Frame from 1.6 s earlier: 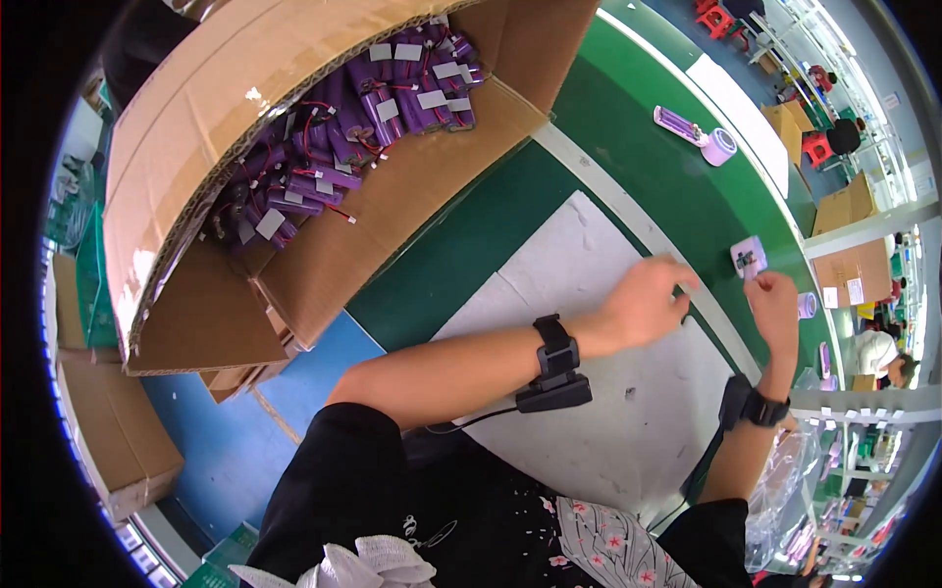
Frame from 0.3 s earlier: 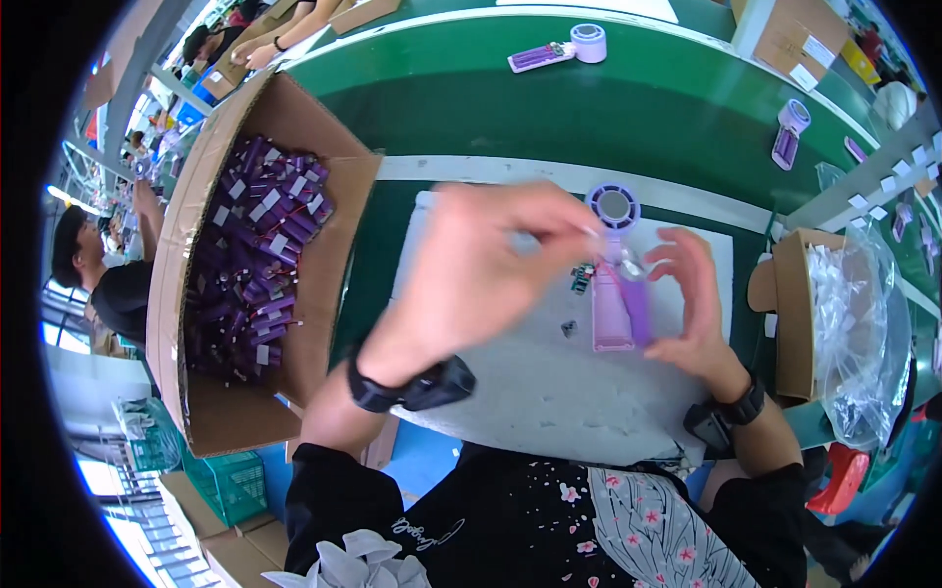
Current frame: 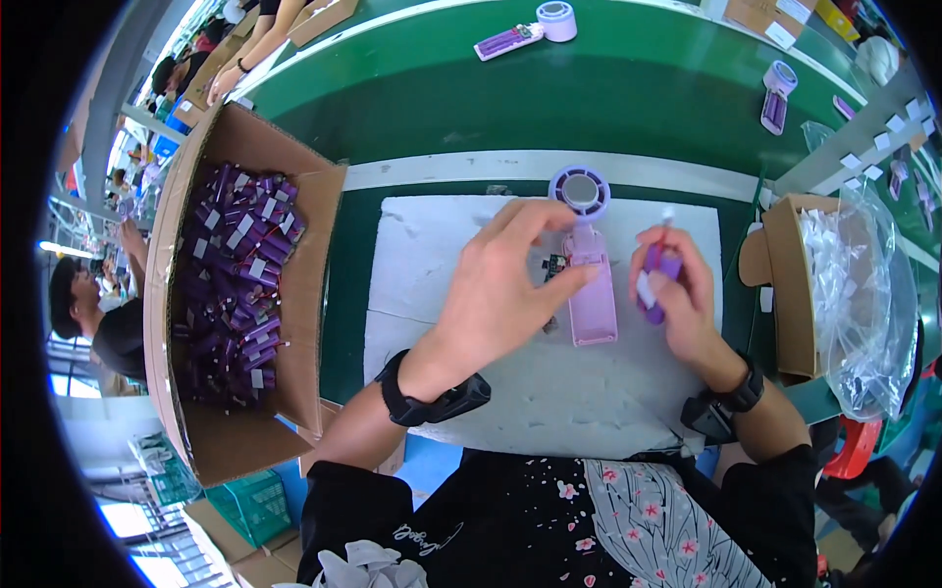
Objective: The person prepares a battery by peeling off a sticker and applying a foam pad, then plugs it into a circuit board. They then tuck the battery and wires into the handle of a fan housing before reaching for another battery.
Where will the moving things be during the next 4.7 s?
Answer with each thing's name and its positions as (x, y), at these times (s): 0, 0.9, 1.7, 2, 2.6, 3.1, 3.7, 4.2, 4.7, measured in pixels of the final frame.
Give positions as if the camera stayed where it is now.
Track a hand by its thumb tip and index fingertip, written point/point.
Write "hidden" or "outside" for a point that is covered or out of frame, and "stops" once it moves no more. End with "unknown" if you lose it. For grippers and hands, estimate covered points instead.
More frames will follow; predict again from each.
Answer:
lilac handheld fan housing: (586, 250) (610, 247) (605, 254) (606, 253) (601, 262) (596, 262) (597, 257) (597, 264) (599, 266)
purple battery pack with wires: (656, 279) (651, 302) (642, 309) (640, 317) (667, 303) (652, 297) (632, 296) (647, 309) (643, 322)
left hand: (588, 278)/(582, 235) (593, 295)/(597, 271) (573, 298)/(596, 284) (580, 309)/(598, 295) (570, 310)/(592, 298) (577, 290)/(579, 276) (554, 291)/(564, 268) (564, 307)/(577, 268) (571, 308)/(581, 273)
right hand: (629, 293)/(636, 237) (624, 292)/(627, 286) (617, 303)/(611, 282) (625, 308)/(613, 288) (622, 297)/(625, 274) (604, 289)/(614, 281) (582, 288)/(588, 274) (604, 310)/(605, 300) (606, 319)/(607, 311)

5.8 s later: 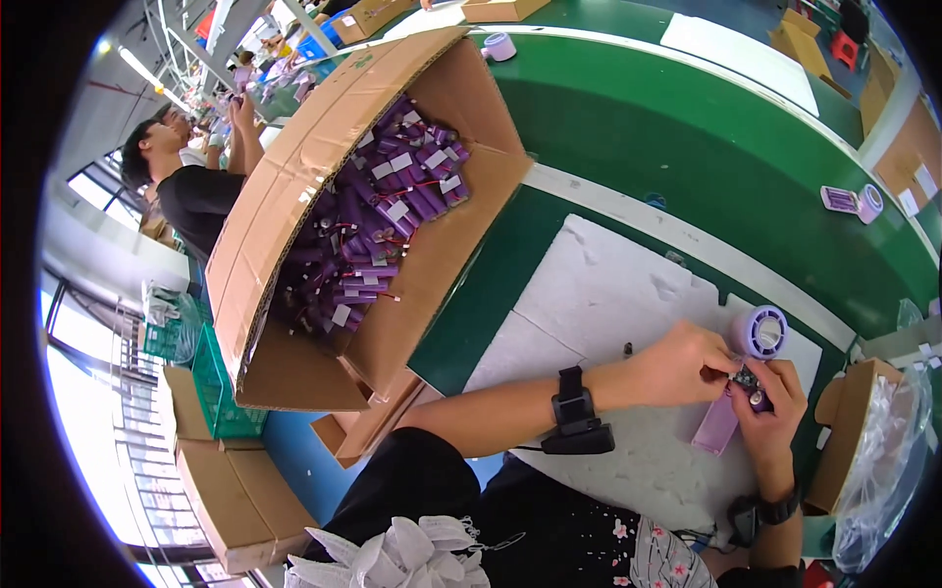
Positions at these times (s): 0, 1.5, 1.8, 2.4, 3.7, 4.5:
lilac handheld fan housing: (743, 370) (725, 371) (726, 370) (727, 372) (717, 340) (719, 344)
purple battery pack with wires: (758, 400) (746, 406) (743, 411) (746, 414) (741, 390) (739, 389)
left hand: (719, 381)/(738, 367) (699, 386)/(732, 362) (699, 386)/(734, 363) (704, 385)/(736, 364) (689, 359)/(726, 348) (692, 360)/(726, 349)
right hand: (738, 390)/(753, 363) (724, 388)/(739, 381) (721, 393)/(732, 382) (726, 395)/(737, 381) (751, 399)/(760, 377) (756, 409)/(758, 400)

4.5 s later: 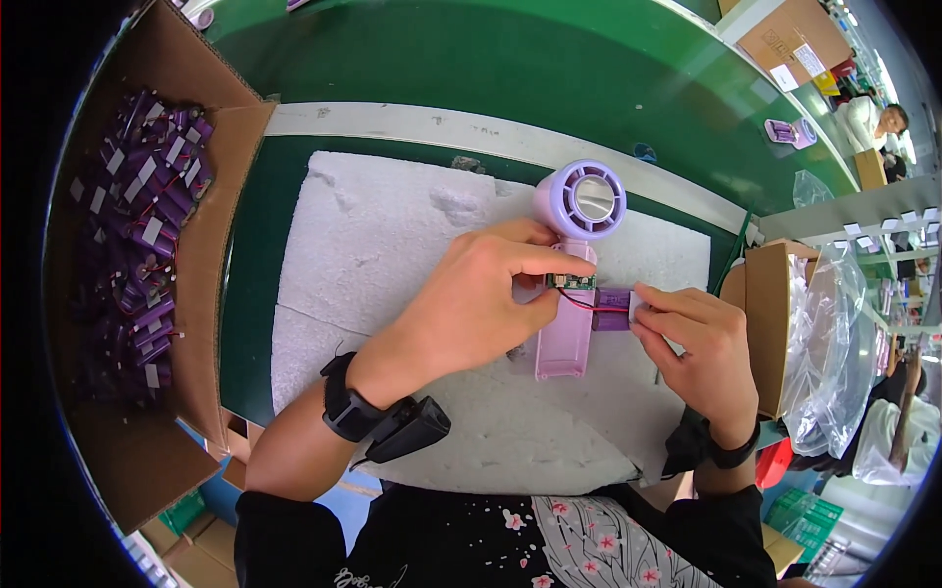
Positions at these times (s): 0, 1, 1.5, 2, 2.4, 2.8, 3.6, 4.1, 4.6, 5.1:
lilac handheld fan housing: (573, 265) (577, 261) (573, 261) (582, 258) (579, 256) (586, 251) (578, 252) (605, 253) (652, 79) (652, 79)
purple battery pack with wires: (618, 309) (627, 336) (637, 365) (588, 367) (576, 345) (580, 332) (565, 321) (595, 323) (653, 101) (653, 101)
left hand: (541, 294)/(584, 269) (552, 295)/(585, 264) (553, 304)/(578, 271) (555, 298)/(584, 272) (548, 290)/(585, 266) (550, 285)/(592, 262) (562, 325)/(585, 265) (583, 312)/(606, 265) (297, 126)/(276, 89) (217, 136)/(206, 129)
right hand: (648, 328)/(647, 318) (614, 354)/(611, 284) (650, 434)/(614, 303) (592, 409)/(586, 321) (576, 390)/(582, 328) (578, 373)/(599, 345) (566, 370)/(579, 286) (584, 370)/(590, 301) (615, 292)/(615, 268) (595, 288)/(596, 281)

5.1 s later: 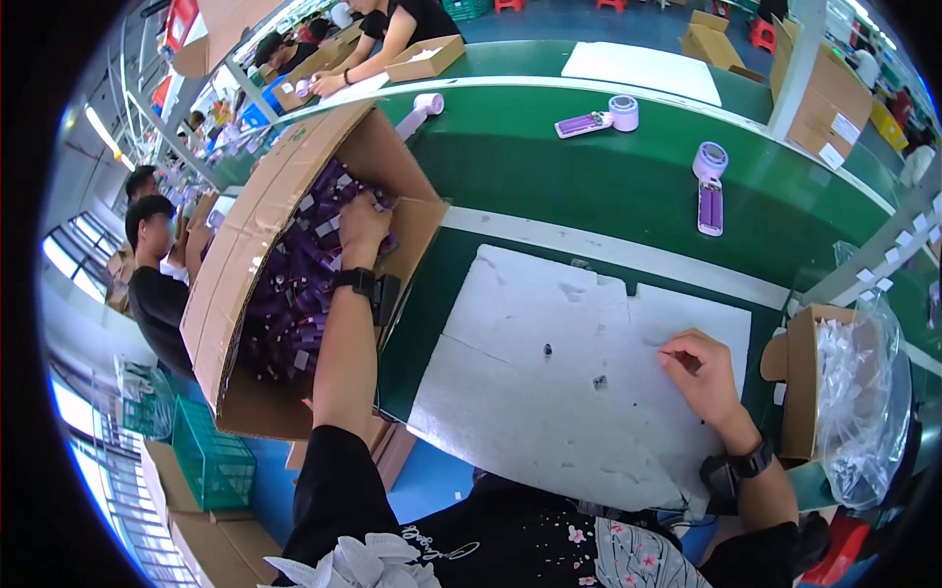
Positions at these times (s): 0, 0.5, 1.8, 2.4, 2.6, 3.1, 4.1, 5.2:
purple battery pack with wires: (380, 220) (535, 256) (670, 350) (667, 348) (657, 327) (671, 337) (673, 347) (673, 345)
white sticker backing paper: hidden hidden (671, 400) (661, 392) (653, 370) hidden hidden hidden
left hand: (382, 210)/(373, 202) (517, 302)/(523, 248) (657, 375)/(681, 338) (645, 370)/(676, 332) (646, 357)/(671, 314) (661, 359)/(679, 312) (664, 367)/(684, 325) (666, 366)/(685, 327)
right hand: (663, 359)/(664, 354) (684, 345)/(666, 327) (692, 353)/(689, 332) (682, 354)/(694, 327) (685, 355)/(688, 341) (672, 360)/(668, 361) (675, 372)/(664, 377) (684, 360)/(663, 375)

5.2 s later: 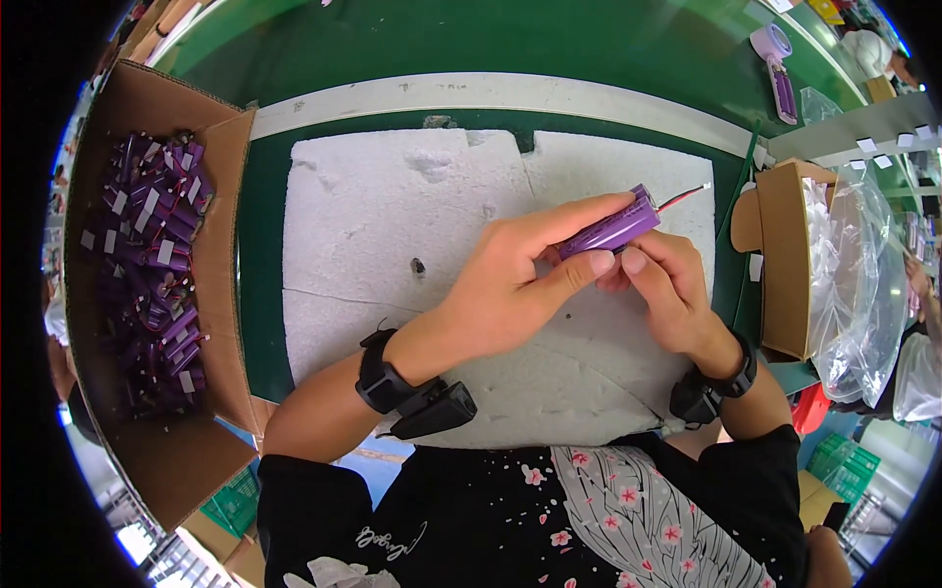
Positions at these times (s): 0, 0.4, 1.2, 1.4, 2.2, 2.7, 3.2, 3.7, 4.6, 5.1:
purple battery pack with wires: (609, 226) (609, 226) (615, 224) (613, 223) (592, 191) (605, 232) (615, 256) (643, 269) (641, 278) (642, 282)
lilac handheld fan housing: hidden hidden hidden hidden hidden outside outside (555, 20) (598, 219) (598, 225)
white sticker backing paper: hidden hidden hidden hidden (609, 243) (718, 92) stops
left hand: (605, 261)/(623, 199) (604, 265)/(621, 201) (608, 267)/(626, 198) (606, 262)/(625, 197) (565, 215)/(583, 167) (580, 226)/(591, 182) outside (524, 91)/(532, 68) (560, 273)/(571, 244) (556, 270)/(578, 252)
right hand: (629, 249)/(601, 265) (629, 253)/(598, 266) (627, 257)/(601, 266) (627, 256)/(597, 261) (629, 268)/(621, 278) (662, 205)/(617, 176) (645, 184)/(602, 194) (635, 182)/(606, 191) (607, 264)/(604, 238) (607, 273)/(602, 258)

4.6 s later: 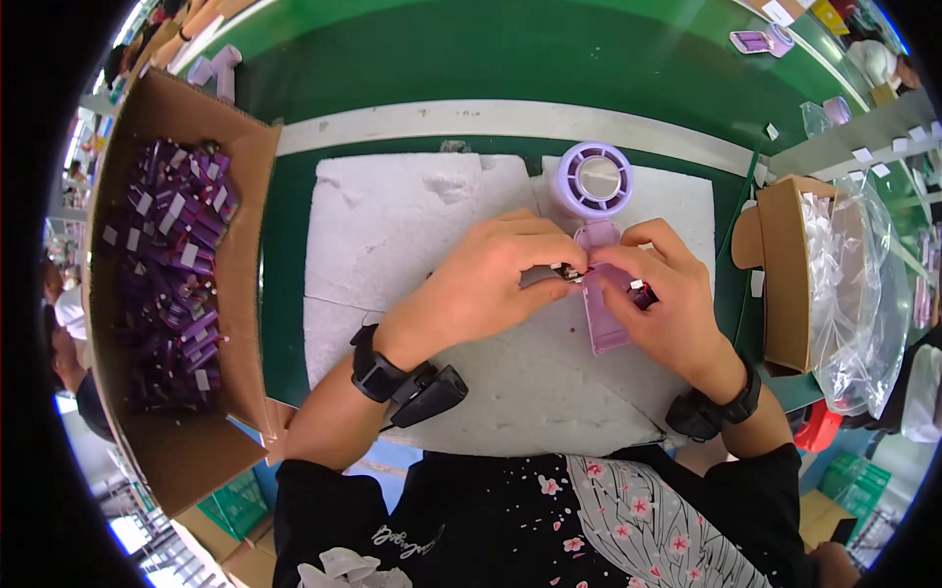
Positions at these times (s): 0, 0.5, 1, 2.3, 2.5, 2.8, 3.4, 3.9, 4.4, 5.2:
purple battery pack with wires: (642, 295) (644, 300) hidden hidden (651, 294) (626, 294) (646, 271) (644, 271) (628, 297) (628, 297)
left hand: (565, 290)/(575, 262) (562, 287)/(581, 270) (569, 291)/(587, 277) (576, 288)/(590, 242) (572, 279)/(591, 235) (568, 270)/(604, 227) (569, 266)/(594, 233) (566, 265)/(590, 239) (581, 272)/(591, 230) (584, 279)/(602, 233)
right hand: (610, 283)/(607, 257) (611, 291)/(605, 276) (620, 283)/(609, 268) (607, 279)/(606, 266) (605, 282)/(602, 269) (613, 270)/(617, 235) (603, 264)/(610, 221) (607, 266)/(604, 226) (608, 256)/(610, 228) (624, 271)/(618, 247)

